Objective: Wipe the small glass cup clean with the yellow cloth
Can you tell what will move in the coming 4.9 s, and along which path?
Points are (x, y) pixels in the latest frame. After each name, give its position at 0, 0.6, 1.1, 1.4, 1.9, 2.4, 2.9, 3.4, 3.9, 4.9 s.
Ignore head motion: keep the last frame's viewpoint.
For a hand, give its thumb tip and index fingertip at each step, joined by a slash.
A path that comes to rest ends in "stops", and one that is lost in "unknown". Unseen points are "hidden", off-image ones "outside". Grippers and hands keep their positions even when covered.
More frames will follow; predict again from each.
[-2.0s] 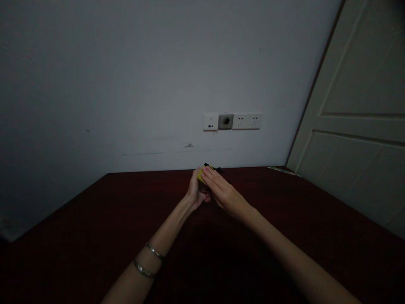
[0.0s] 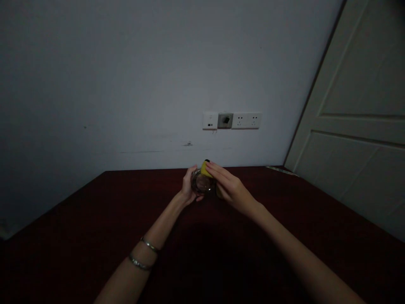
small clear glass cup: (202, 182) (198, 173) (195, 169) (195, 169) (196, 162) (200, 159) (199, 161) (202, 173) (200, 177) (194, 170)
yellow cloth with black trim: (207, 171) (210, 171) (208, 168) (205, 168) (204, 169) (205, 168) (210, 167) (215, 176) (221, 182) (200, 173)
left hand: (196, 167)/(206, 180) (190, 164)/(208, 174) (190, 168)/(200, 166) (192, 168)/(197, 166) (184, 156)/(202, 161) (195, 154)/(207, 166) (202, 161)/(199, 151) (191, 165)/(206, 168) (187, 162)/(209, 173) (194, 169)/(201, 169)
right hand: (217, 182)/(205, 168) (219, 179)/(207, 161) (218, 181)/(207, 161) (215, 184)/(204, 168) (213, 187)/(204, 174) (214, 186)/(205, 173) (220, 182)/(211, 167) (225, 179)/(211, 160) (225, 178)/(209, 162) (207, 188)/(195, 175)

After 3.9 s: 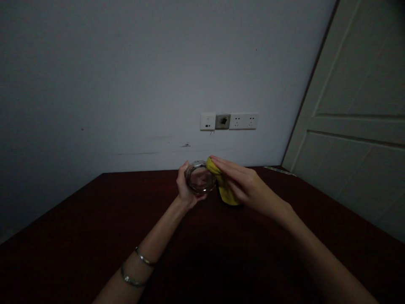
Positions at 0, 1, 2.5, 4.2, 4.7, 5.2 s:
small clear glass cup: (200, 177) (193, 171) (200, 182) (198, 185) stops
yellow cloth with black trim: (222, 182) (200, 173) (200, 172) (197, 177) stops
left hand: (187, 162)/(209, 173) (193, 170)/(200, 170) (195, 168)/(206, 179) (194, 173)/(201, 181) (193, 175)/(200, 183) unknown
right hand: (227, 178)/(210, 161) (207, 188)/(195, 176) (207, 183)/(193, 171) (202, 186)/(191, 176) (200, 183)/(190, 174) (201, 181)/(191, 172)

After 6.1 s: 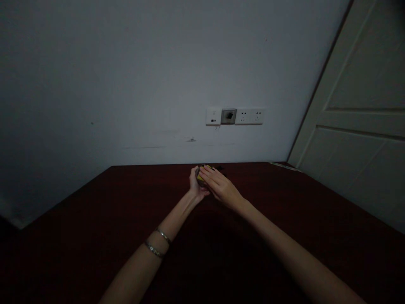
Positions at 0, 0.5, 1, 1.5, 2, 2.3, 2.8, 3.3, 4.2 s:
small clear glass cup: (200, 177) (211, 172) (217, 174) (216, 172) (221, 173) (218, 175) (212, 170) (217, 174) (221, 172)
yellow cloth with black trim: (202, 175) (223, 172) (227, 172) (224, 169) (231, 169) (228, 171) (222, 168) (226, 169) (229, 168)
left hand: (197, 166)/(207, 176) (219, 181)/(209, 161) (225, 191)/(216, 160) (224, 179)/(208, 158) (227, 184)/(213, 161) (224, 185)/(215, 167) (221, 180)/(208, 161) (224, 183)/(214, 164) (225, 184)/(216, 164)
right hand: (209, 185)/(198, 174) (225, 157)/(221, 156) (227, 159)/(218, 161) (227, 162)/(218, 160) (232, 161)/(229, 162) (226, 161)/(221, 163) (224, 160)/(217, 159) (227, 159)/(219, 162) (233, 162)/(229, 162)

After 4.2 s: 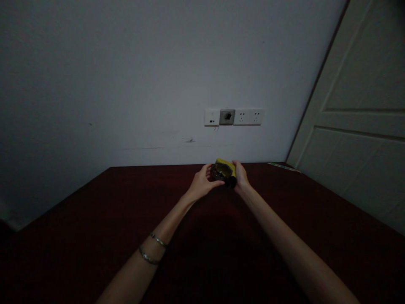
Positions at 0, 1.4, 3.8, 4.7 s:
small clear glass cup: (220, 173) (212, 171) (207, 169) (205, 172)
left hand: (224, 185)/(215, 165) (217, 175)/(209, 163) (216, 176)/(204, 163) (196, 165)/(210, 167)
right hand: (232, 162)/(228, 163) (225, 160)/(219, 163) unknown

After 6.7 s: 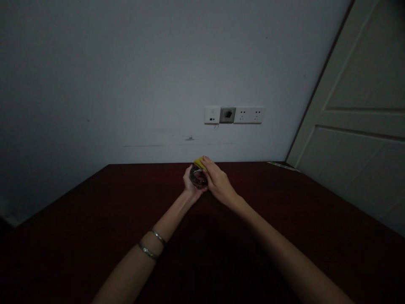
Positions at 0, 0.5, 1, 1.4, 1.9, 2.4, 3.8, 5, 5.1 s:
small clear glass cup: hidden hidden (191, 172) (185, 172) (190, 171) (194, 172) (209, 174) (271, 192) (272, 195)
yellow cloth with black trim: (201, 165) (190, 172) (205, 184) (213, 181) (195, 198) (204, 199) stops
right hand: (205, 171)/(198, 160) (197, 181)/(186, 168) (202, 183)/(192, 177) (210, 179)/(204, 174) (199, 202)/(189, 195) (209, 183)/(203, 178) (208, 184)/(215, 158) (281, 206)/(268, 175) (283, 209)/(269, 178)

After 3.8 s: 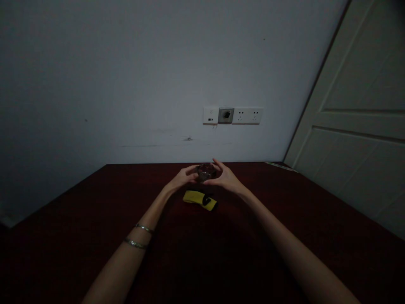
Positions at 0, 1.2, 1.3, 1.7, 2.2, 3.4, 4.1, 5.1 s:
small clear glass cup: (207, 173) (268, 192) (269, 194) (265, 198) (265, 200) stops
left hand: (199, 176)/(203, 168) (273, 206)/(260, 192) (276, 209)/(261, 194) (274, 212)/(258, 197) (275, 214)/(257, 198) (263, 210)/(248, 189) (180, 181)/(184, 177) (181, 185)/(186, 185)
right hand: (205, 183)/(212, 157) (277, 205)/(265, 175) (279, 208)/(266, 177) (276, 213)/(262, 182) (274, 213)/(262, 183) (285, 208)/(271, 181) (209, 185)/(203, 175) (208, 190)/(204, 183)

